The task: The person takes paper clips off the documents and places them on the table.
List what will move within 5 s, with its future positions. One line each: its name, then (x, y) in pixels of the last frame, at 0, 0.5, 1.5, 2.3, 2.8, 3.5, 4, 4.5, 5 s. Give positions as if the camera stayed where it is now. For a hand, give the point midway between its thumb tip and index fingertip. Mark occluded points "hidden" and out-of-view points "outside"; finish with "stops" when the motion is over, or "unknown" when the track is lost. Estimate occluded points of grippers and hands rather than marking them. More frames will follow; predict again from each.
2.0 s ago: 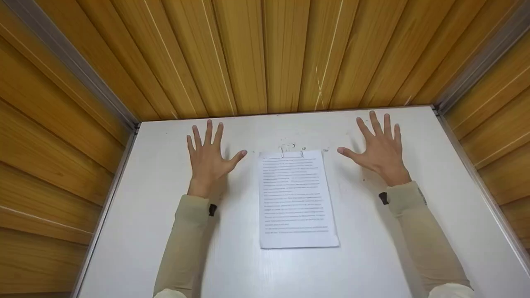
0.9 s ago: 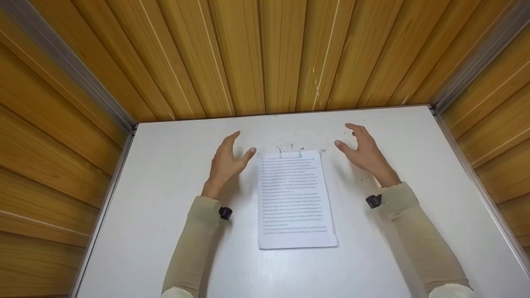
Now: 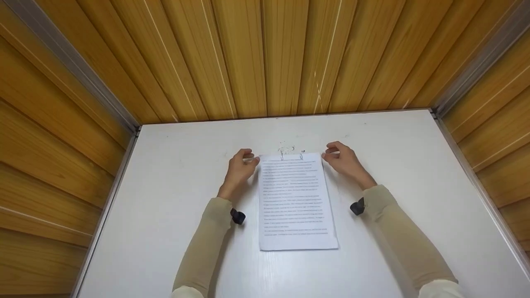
left hand: (259, 157) (261, 161) (264, 166) stops
right hand: (329, 153) (326, 158) (326, 158) (327, 157) (327, 156) (322, 150) (308, 154) (304, 157) (304, 159)

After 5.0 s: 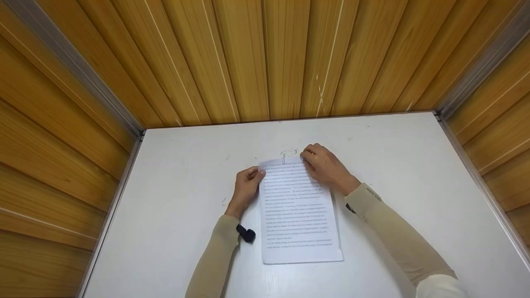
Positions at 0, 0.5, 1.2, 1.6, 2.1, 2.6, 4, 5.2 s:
right hand: (307, 162) (308, 162) (308, 163) (309, 163) (310, 162) (310, 162) (312, 156) (313, 153)

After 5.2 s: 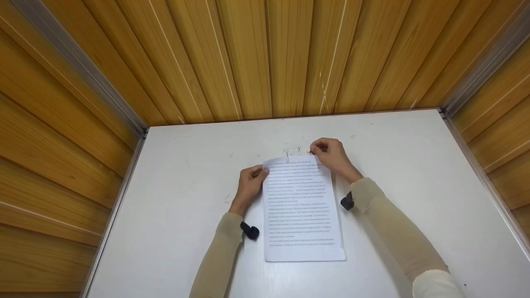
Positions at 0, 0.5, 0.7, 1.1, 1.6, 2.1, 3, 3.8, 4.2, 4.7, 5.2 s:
dark green paper clip: (312, 152) (317, 148) (322, 148) (331, 148) (341, 153) (349, 161) stops
right hand: (316, 150) (322, 145) (326, 144) (335, 144) (346, 150) (353, 158) (354, 163) (350, 156) (334, 147) (309, 151) (295, 158)

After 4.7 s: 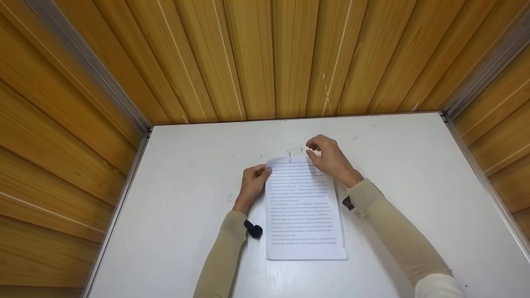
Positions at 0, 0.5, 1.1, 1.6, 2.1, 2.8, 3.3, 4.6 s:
right hand: (311, 152) (297, 158) (292, 162) (292, 162) (293, 160) (293, 158) (293, 157) (296, 154)

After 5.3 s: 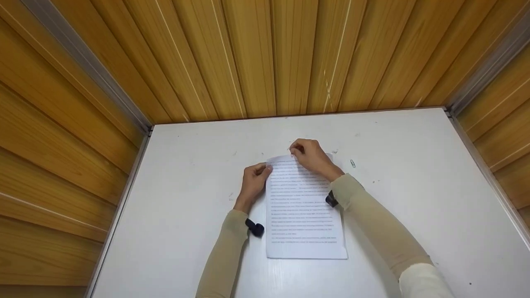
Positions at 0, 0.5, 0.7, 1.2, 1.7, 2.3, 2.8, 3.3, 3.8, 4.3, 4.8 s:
red paper clip: (292, 153) (292, 153) (292, 152) (300, 148) (314, 150) (341, 152) (356, 157) (364, 161) (367, 162) stops
right hand: (295, 153) (295, 152) (296, 151) (304, 146) (319, 147) (346, 149) (361, 153) (369, 159) stops

